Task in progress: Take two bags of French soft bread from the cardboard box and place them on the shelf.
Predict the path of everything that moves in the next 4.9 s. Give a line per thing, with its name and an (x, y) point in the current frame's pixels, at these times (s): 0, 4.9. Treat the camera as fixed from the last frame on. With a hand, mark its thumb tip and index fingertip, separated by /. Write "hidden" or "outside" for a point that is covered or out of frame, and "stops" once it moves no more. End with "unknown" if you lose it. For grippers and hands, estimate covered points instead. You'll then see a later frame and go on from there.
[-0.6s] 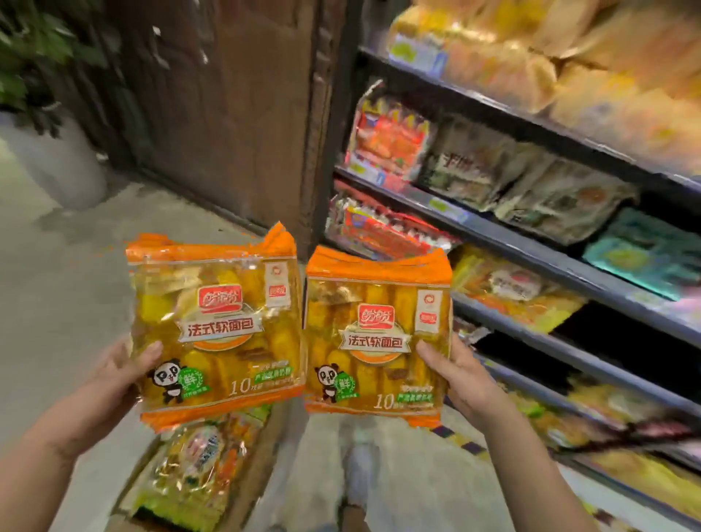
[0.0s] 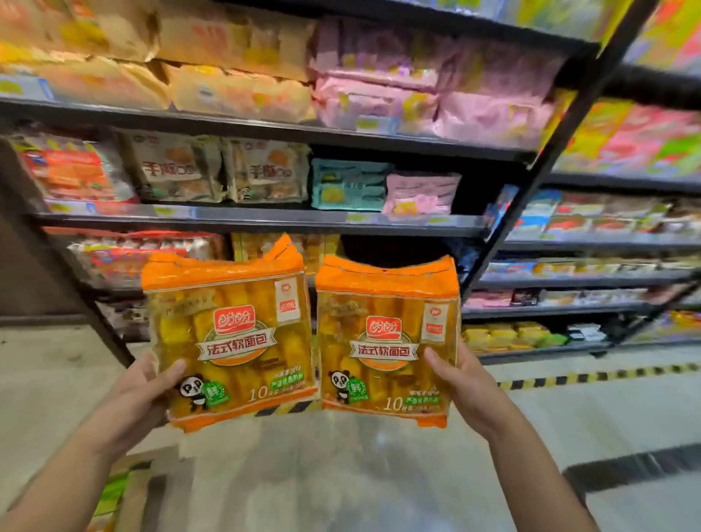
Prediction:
orange-edged French soft bread bag with panda: (387, 340) (419, 223)
orange-edged French soft bread bag with panda: (233, 336) (363, 253)
left hand: (185, 367)/(210, 349) (342, 247)/(336, 243)
right hand: (421, 350)/(421, 324) (428, 230)/(449, 228)

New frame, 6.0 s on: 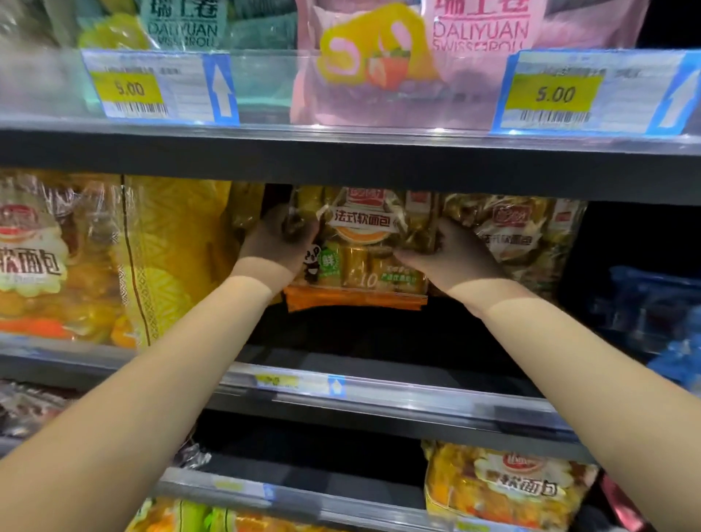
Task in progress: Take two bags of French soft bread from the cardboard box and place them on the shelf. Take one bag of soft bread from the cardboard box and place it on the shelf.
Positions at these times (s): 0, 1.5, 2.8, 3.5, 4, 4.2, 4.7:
left hand: (316, 218)/(297, 212) (336, 253)/(302, 222) unknown
right hand: (388, 246)/(415, 228) (393, 285)/(410, 259) unknown

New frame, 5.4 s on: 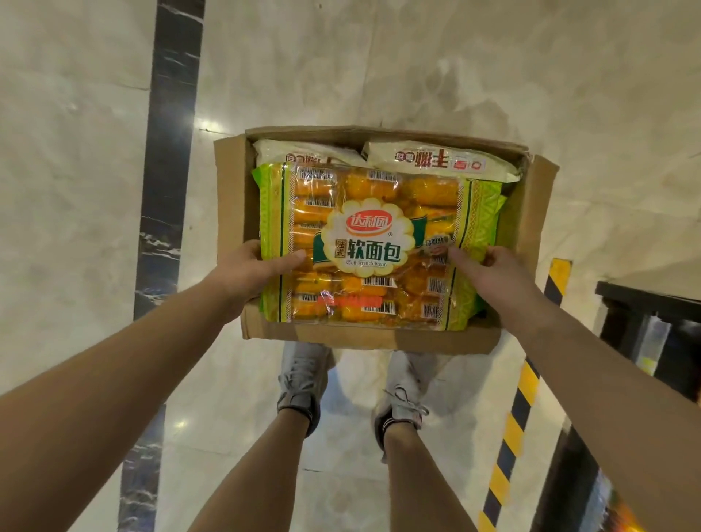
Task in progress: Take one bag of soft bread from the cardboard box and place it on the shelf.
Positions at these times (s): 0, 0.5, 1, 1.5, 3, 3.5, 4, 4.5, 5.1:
green-edged soft bread bag: (370, 247) (396, 261) hidden hidden hidden hidden hidden hidden outside
left hand: (314, 253)/(293, 248) (317, 261)/(310, 244) unknown
right hand: (445, 244)/(461, 249) (504, 273)/(507, 257) unknown

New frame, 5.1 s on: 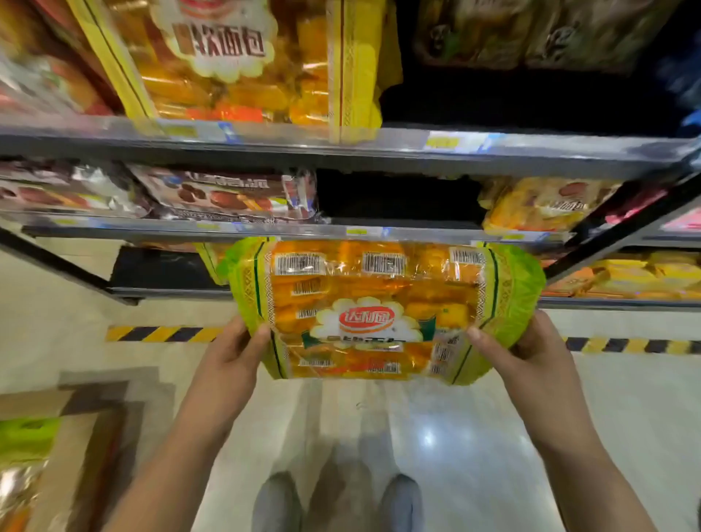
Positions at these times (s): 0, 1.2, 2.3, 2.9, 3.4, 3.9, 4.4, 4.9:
green-edged soft bread bag: (375, 310) (407, 215) (407, 159) (406, 154) (405, 154) (407, 183) hidden hidden
left hand: (264, 320)/(281, 309) (350, 202)/(357, 195) (354, 153)/(338, 138) (363, 184)/(343, 177) (371, 189)/(338, 174) (360, 225)/(352, 184) (37, 41)/outside unknown
right hand: (473, 332)/(484, 307) (473, 195)/(476, 203) (459, 156)/(488, 143) (441, 195)/(463, 191) (441, 192)/(467, 188) (414, 236)/(413, 210) outside unknown

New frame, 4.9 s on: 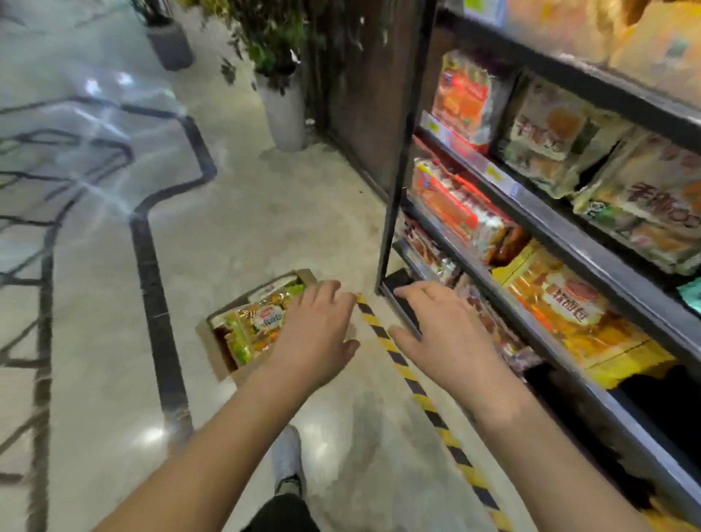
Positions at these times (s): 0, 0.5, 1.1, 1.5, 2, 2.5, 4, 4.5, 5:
green-edged soft bread bag: (261, 321) (261, 321) (261, 321) (261, 321) (265, 313) (271, 323) (232, 146) (257, 171) (326, 304)
left hand: (366, 335)/(354, 291) (191, 296)/(184, 266) (200, 263)/(189, 248) (219, 292)/(211, 283) (250, 330)/(232, 328) (253, 331)/(248, 336) (185, 148)/(186, 155) (220, 147)/(231, 158) (298, 242)/(322, 248)
right hand: (393, 322)/(394, 286) (231, 266)/(235, 244) (239, 241)/(239, 233) (260, 268)/(261, 264) (286, 306)/(293, 299) (286, 310)/(303, 302) (263, 124)/(287, 127) (292, 177)/(316, 177) (364, 363)/(395, 370)

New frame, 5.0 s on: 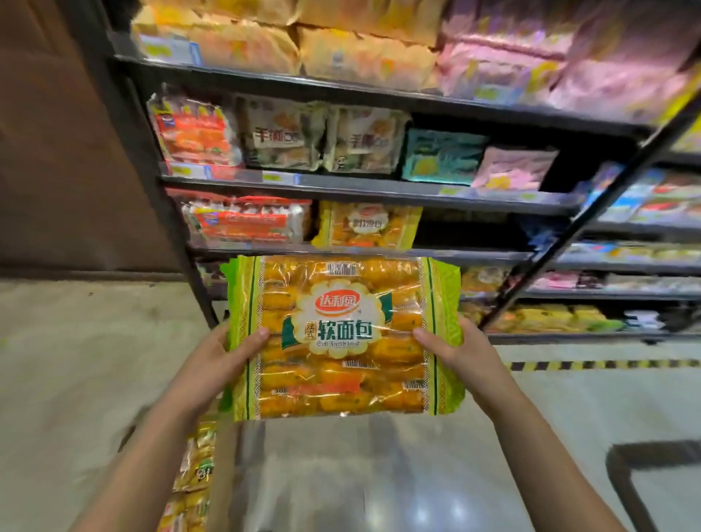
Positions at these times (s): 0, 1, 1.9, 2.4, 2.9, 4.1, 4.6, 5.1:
green-edged soft bread bag: (342, 336) (502, 293) (435, 308) (435, 299) (431, 280) (425, 276) (423, 271) (419, 267)
left hand: (273, 323)/(267, 318) (450, 289)/(433, 284) (407, 315)/(404, 307) (414, 304)/(404, 293) (404, 290)/(391, 275) (397, 283)/(391, 277) (392, 275)/(387, 275) (390, 271)/(381, 271)
right hand: (412, 328)/(419, 315) (551, 288)/(556, 278) (464, 313)/(465, 305) (461, 305)/(465, 292) (458, 289)/(466, 282) (453, 287)/(459, 281) (454, 276)/(457, 285) (441, 280)/(453, 271)

